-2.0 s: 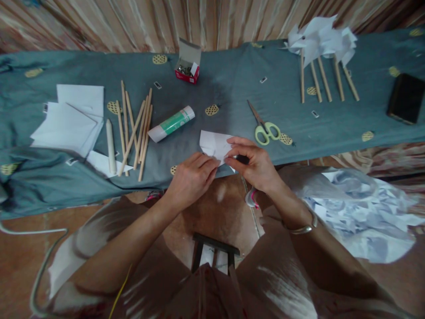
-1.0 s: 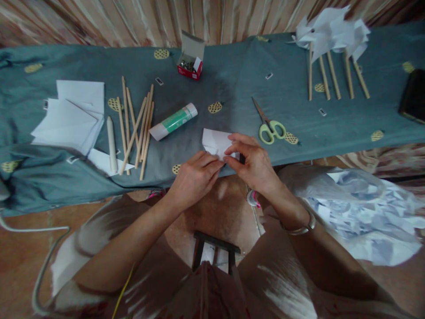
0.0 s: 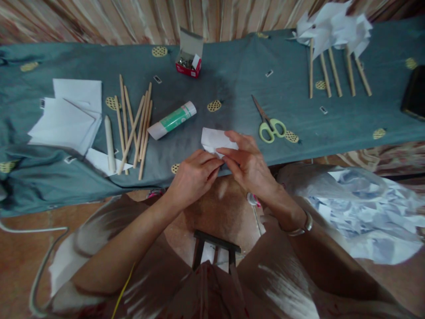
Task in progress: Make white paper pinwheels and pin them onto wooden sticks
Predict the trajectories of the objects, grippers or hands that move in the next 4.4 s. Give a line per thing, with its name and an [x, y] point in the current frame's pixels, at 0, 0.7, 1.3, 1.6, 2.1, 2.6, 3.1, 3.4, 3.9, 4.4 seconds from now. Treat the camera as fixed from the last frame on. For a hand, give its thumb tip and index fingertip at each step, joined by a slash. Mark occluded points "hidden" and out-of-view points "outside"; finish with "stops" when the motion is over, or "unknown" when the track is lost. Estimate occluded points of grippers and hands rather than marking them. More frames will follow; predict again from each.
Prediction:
left hand: [218, 167]/[224, 166] [219, 167]/[224, 163] [206, 157]/[214, 155] [211, 157]/[214, 152] [215, 162]/[215, 160] [216, 168]/[216, 167] [216, 166]/[219, 160] [217, 167]/[219, 165] stops
right hand: [225, 157]/[213, 152] [227, 160]/[212, 154] [244, 153]/[230, 139] [241, 156]/[226, 143] [238, 160]/[226, 149] [230, 162]/[226, 161] [223, 156]/[222, 156] stops

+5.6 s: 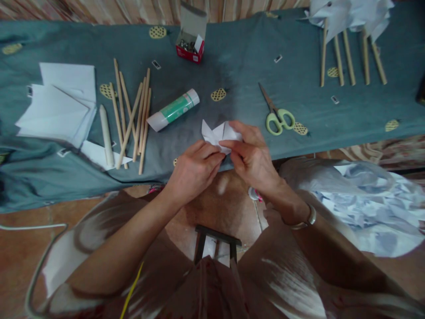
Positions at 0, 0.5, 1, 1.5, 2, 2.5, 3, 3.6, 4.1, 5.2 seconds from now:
left hand: [222, 161]/[226, 160] [222, 161]/[224, 159] [220, 159]/[222, 157] [222, 157]/[221, 145] [221, 158]/[220, 156] [218, 161]/[217, 159] [219, 164]/[218, 163] [223, 167]/[226, 161] stops
right hand: [231, 152]/[217, 149] [227, 152]/[212, 145] [243, 148]/[225, 138] [245, 145]/[231, 136] [244, 151]/[231, 142] [240, 157]/[231, 150] [232, 151]/[230, 149] [230, 151]/[227, 153] stops

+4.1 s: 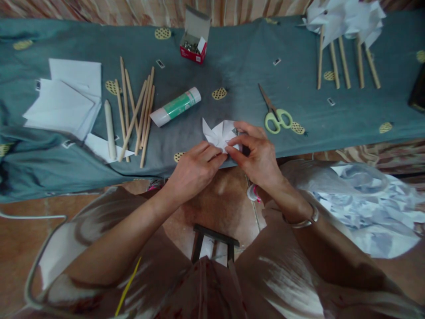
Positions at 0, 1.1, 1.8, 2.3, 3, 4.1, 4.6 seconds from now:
white paper pinwheel: [221, 138] [221, 139] [220, 138] [220, 138] [221, 137] [218, 138] [210, 134]
left hand: [222, 163]/[226, 161] [221, 160]/[227, 160] [220, 159]/[227, 158] [220, 158]/[227, 159] [219, 159]/[226, 159] [202, 141]/[203, 137] [205, 131]/[203, 131]
right hand: [229, 148]/[226, 148] [228, 148]/[224, 149] [228, 149]/[223, 149] [226, 151]/[216, 140] [226, 150]/[215, 141] [226, 151]/[216, 144] [219, 148]/[207, 138]

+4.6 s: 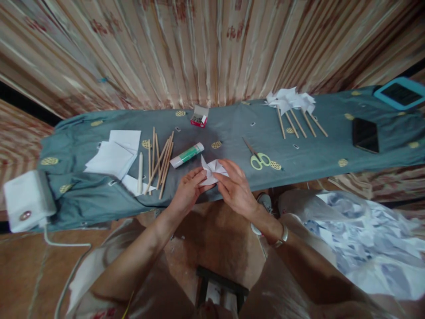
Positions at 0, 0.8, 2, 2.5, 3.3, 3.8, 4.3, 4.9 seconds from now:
white paper pinwheel: [212, 173] [207, 167] [214, 171] [215, 169] [201, 161] [198, 164] stops
left hand: [209, 172]/[208, 171] [208, 172]/[202, 161] [215, 173]/[208, 161] [217, 172]/[208, 157] [202, 162]/[196, 154] [197, 165]/[194, 155] stops
right hand: [219, 182]/[211, 176] [221, 172]/[222, 156] [213, 172]/[216, 163] [214, 170]/[217, 162] [222, 151]/[221, 152] [198, 118]/[196, 122] stops

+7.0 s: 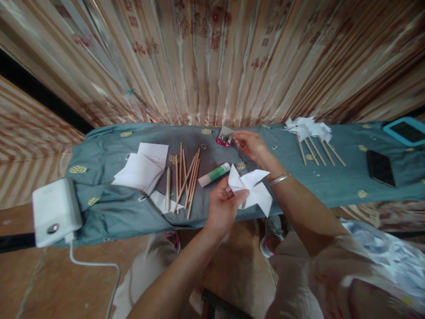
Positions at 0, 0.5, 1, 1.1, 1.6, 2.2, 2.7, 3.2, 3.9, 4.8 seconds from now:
white paper pinwheel: [250, 188] [238, 181] [221, 168] [222, 169] [228, 171] [231, 171] [235, 173] [237, 174] [249, 177] [251, 178]
small metal thumbtack: [232, 136] [239, 156] [247, 175] [248, 175] hidden hidden hidden hidden [255, 189] [256, 183]
left hand: [255, 190]/[244, 179] [242, 182]/[230, 171] [223, 171]/[215, 160] [224, 171]/[215, 160] [230, 173]/[220, 162] [235, 173]/[225, 163] [237, 175]/[227, 164] [239, 176]/[228, 165] [252, 181]/[241, 168] [261, 183]/[247, 170]
right hand: [234, 137]/[233, 136] [246, 163]/[244, 162] [252, 175]/[247, 175] [254, 175]/[249, 174] [248, 176]/[246, 177] [248, 184]/[244, 184] [247, 184]/[243, 186] [251, 186]/[245, 188] [258, 189]/[256, 191] [259, 186]/[258, 188]

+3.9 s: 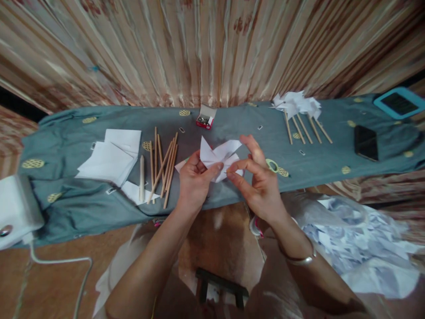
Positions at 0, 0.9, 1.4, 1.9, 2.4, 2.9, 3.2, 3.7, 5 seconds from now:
left hand: [224, 164]/[214, 152] [232, 166]/[219, 153] [231, 167]/[221, 153] [230, 168]/[220, 152] [233, 169]/[221, 150] [233, 170]/[223, 157] [233, 169]/[225, 163] [232, 169]/[225, 161] [229, 169]/[224, 165]
right hand: [230, 173]/[229, 175] [232, 170]/[232, 172] [232, 170]/[232, 172] [230, 170]/[232, 170] [231, 170]/[237, 162] [231, 170]/[240, 146] [231, 170]/[241, 146] [230, 169]/[240, 147] [228, 169]/[237, 150]

